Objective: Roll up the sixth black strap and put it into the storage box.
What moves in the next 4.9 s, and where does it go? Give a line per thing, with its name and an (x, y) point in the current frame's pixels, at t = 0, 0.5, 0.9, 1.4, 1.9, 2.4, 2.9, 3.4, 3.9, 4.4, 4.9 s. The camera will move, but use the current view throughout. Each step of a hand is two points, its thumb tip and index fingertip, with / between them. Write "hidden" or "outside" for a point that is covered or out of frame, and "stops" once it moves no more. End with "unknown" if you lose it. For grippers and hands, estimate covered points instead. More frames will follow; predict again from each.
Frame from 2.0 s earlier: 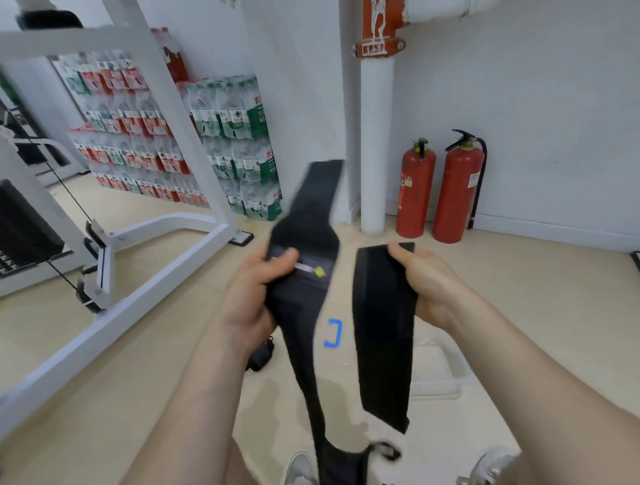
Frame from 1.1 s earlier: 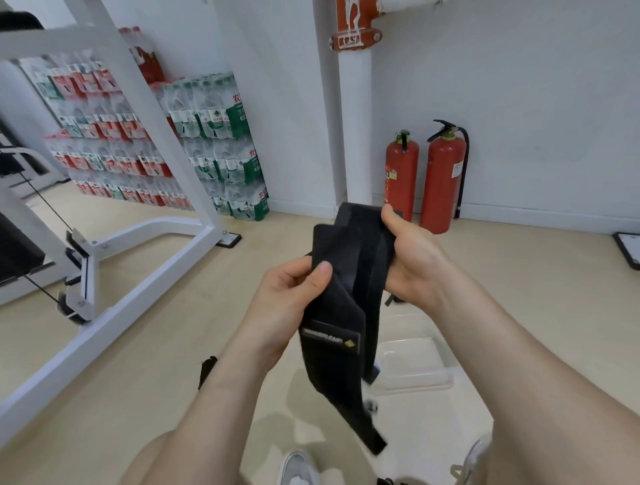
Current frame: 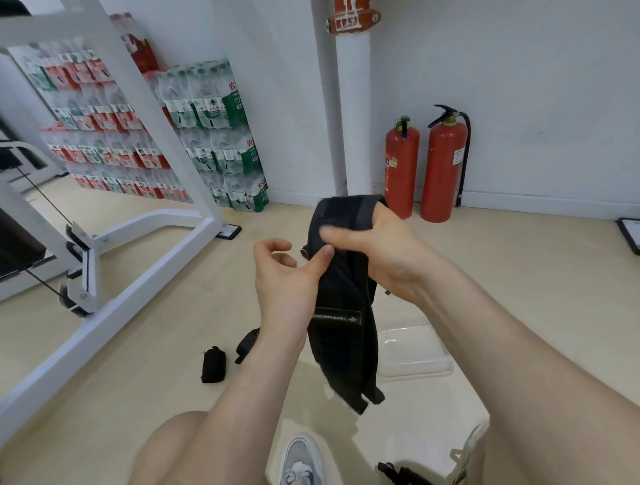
black wrist strap: (343, 285) (332, 287) (328, 289) (329, 301) (342, 270) (336, 281) (326, 306) (346, 299) (357, 310) (341, 306) (319, 300)
left hand: (330, 244)/(306, 244) (309, 237)/(310, 238) (305, 219)/(304, 241) (301, 224)/(303, 236) (324, 248)/(329, 248) (321, 241)/(318, 234) (303, 240)/(303, 239) (287, 244)/(295, 242) (353, 268)/(362, 274) (335, 259)/(335, 256) (302, 244)/(303, 250)
right hand: (330, 229)/(329, 215) (320, 247)/(323, 210) (322, 246)/(321, 221) (315, 238)/(319, 211) (345, 210)/(361, 181) (332, 229)/(338, 211) (307, 251)/(317, 236) (350, 291)/(336, 285) (349, 251)/(343, 256) (337, 247)/(345, 221) (345, 276)/(312, 246)

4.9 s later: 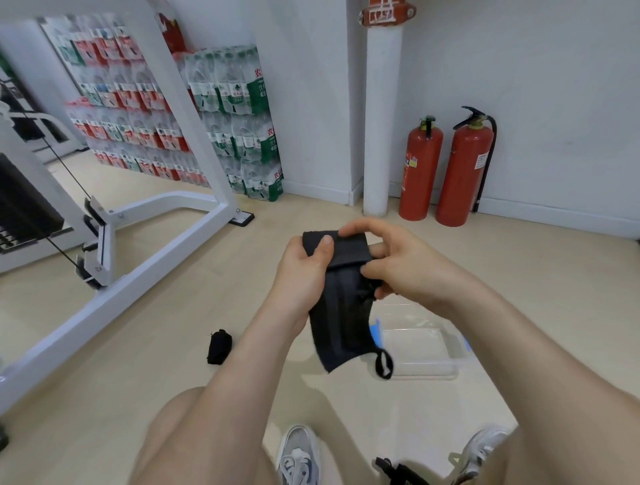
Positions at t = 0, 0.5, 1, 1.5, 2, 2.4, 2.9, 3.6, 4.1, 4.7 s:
black wrist strap: (340, 290) (332, 282) (340, 275) (319, 238) (294, 231) (297, 245) (295, 241) (304, 251) (302, 228) (319, 242)
left hand: (327, 233)/(327, 239) (331, 241)/(331, 236) (332, 269)/(322, 251) (308, 270)/(309, 263) (275, 257)/(283, 244) (282, 266)/(279, 253) (279, 263)/(273, 257) (288, 267)/(286, 246) (284, 256)/(277, 252) (305, 254)/(296, 240)
right hand: (370, 268)/(338, 236) (353, 271)/(337, 259) (364, 236)/(352, 219) (300, 271)/(319, 196) (288, 262)/(302, 183) (291, 271)/(291, 210) (295, 268)/(297, 211) (304, 260)/(309, 211) (297, 275)/(300, 196) (315, 261)/(318, 213)

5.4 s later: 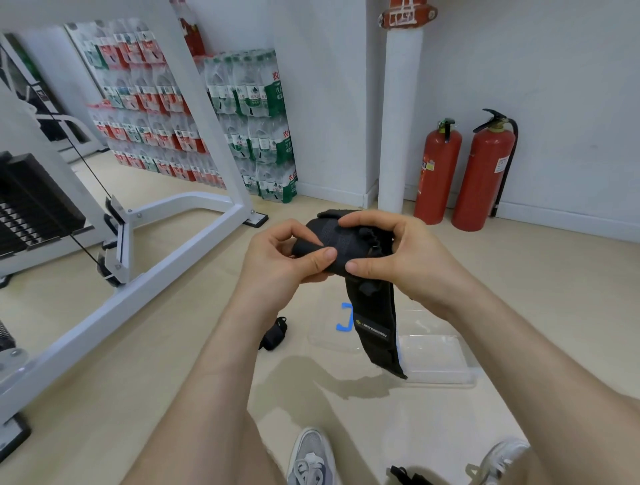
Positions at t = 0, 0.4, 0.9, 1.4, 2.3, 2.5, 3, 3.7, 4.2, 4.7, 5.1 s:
black wrist strap: (348, 250) (354, 264) (350, 268) (355, 267) (348, 269) (357, 263) (354, 259) (344, 253) (369, 270) (350, 269) (339, 266)
left hand: (332, 252)/(317, 248) (339, 245)/(335, 240) (340, 240)/(319, 257) (346, 239)/(344, 244) (348, 248)/(347, 244) (345, 270)/(340, 230) (349, 260)/(342, 224) (332, 227)/(333, 232) (349, 237)/(357, 278) (318, 215)/(327, 227) (331, 225)/(327, 205)
right hand: (345, 270)/(339, 229) (360, 255)/(346, 233) (345, 247)/(332, 246) (352, 238)/(340, 243) (356, 238)/(344, 244) (367, 234)/(354, 242) (364, 232)/(353, 243) (346, 234)/(343, 236) (354, 231)/(378, 219) (350, 247)/(352, 221) (344, 227)/(346, 203)

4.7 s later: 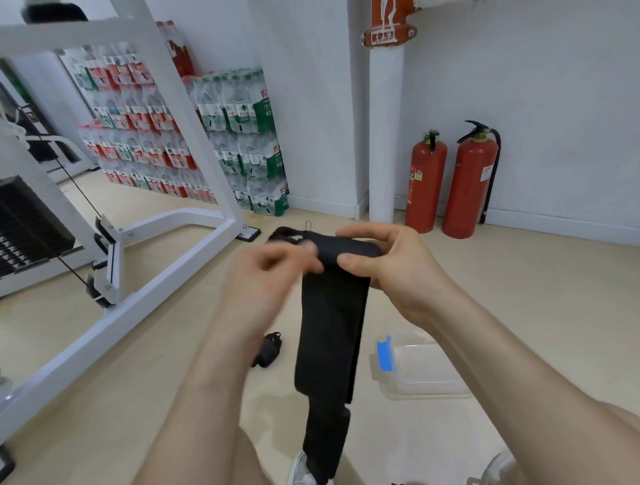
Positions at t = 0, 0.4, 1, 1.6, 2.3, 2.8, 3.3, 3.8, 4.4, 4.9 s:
black wrist strap: (335, 285) (324, 282) (339, 278) (341, 282) (339, 289) (348, 277) (367, 283) (368, 282) (364, 273) (358, 270)
left hand: (301, 234)/(310, 245) (315, 242)/(310, 223) (328, 254)/(325, 225) (326, 262)/(323, 234) (336, 284)/(334, 242) (342, 282)/(334, 240) (288, 269)/(300, 257) (323, 266)/(327, 252) (320, 242)/(320, 238) (347, 260)/(341, 229)
right hand: (335, 263)/(336, 237) (327, 244)/(330, 220) (343, 231)/(328, 237) (342, 239)/(336, 238) (345, 268)/(339, 240) (346, 277)/(349, 237) (368, 268)/(363, 243) (363, 270)/(360, 243) (362, 265)/(360, 229) (352, 262)/(349, 222)

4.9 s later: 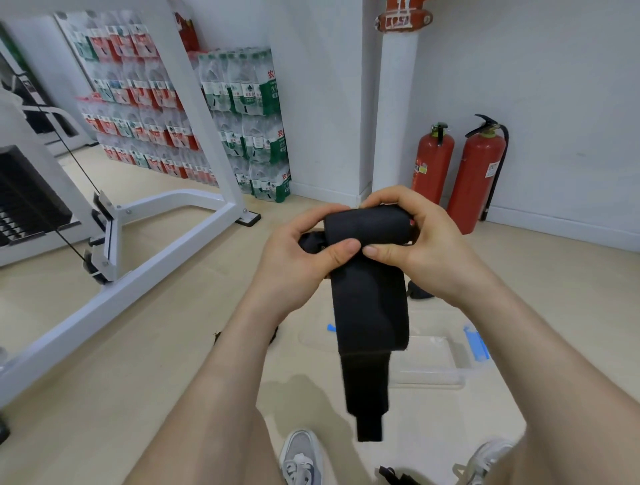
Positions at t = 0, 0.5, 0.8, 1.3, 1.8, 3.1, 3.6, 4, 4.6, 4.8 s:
black wrist strap: (366, 255) (347, 256) (346, 259) (338, 245) (348, 243) (370, 258) (367, 255) (363, 246) (378, 234) (379, 238)
left hand: (355, 244)/(351, 212) (344, 251)/(343, 212) (344, 244)/(341, 219) (312, 213)/(319, 208) (335, 220)/(327, 203) (357, 306)/(353, 276) (371, 291)/(359, 285) (347, 278)/(324, 291) (299, 302)/(288, 301) (307, 319)/(303, 291)
right hand: (360, 246)/(360, 206) (353, 228)/(359, 211) (343, 256)/(354, 220) (329, 254)/(361, 243) (358, 239)/(372, 255) (374, 261)/(363, 226) (364, 240)/(375, 198) (370, 234)/(387, 194) (386, 227)/(403, 189) (382, 237)/(392, 197)

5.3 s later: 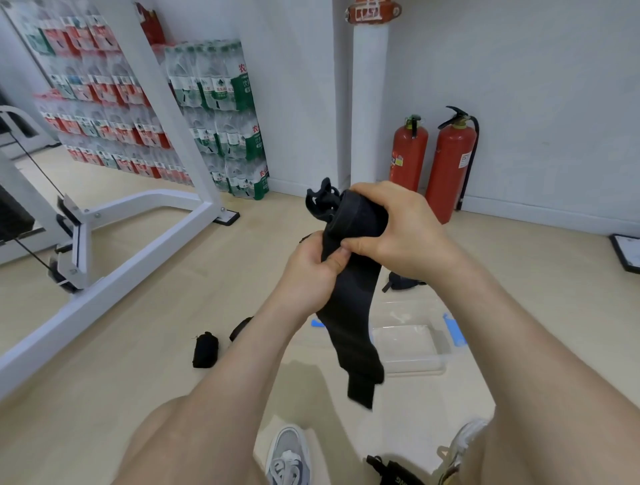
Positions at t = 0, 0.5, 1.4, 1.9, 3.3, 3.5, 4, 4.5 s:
black wrist strap: (350, 240) (324, 257) (328, 236) (333, 245) (340, 247) (338, 246) stops
left hand: (347, 245)/(352, 237) (334, 216)/(336, 220) (320, 228)/(314, 213) (335, 254)/(324, 205) (346, 253)/(334, 213) (336, 243)/(331, 212) (326, 248)/(326, 218) (332, 262)/(327, 214)
right hand: (341, 243)/(342, 198) (314, 259)/(306, 208) (335, 224)/(328, 197) (336, 218)/(331, 211) (333, 229)/(333, 214) (331, 236)/(331, 211) (341, 239)/(331, 215) (333, 242)/(328, 214)

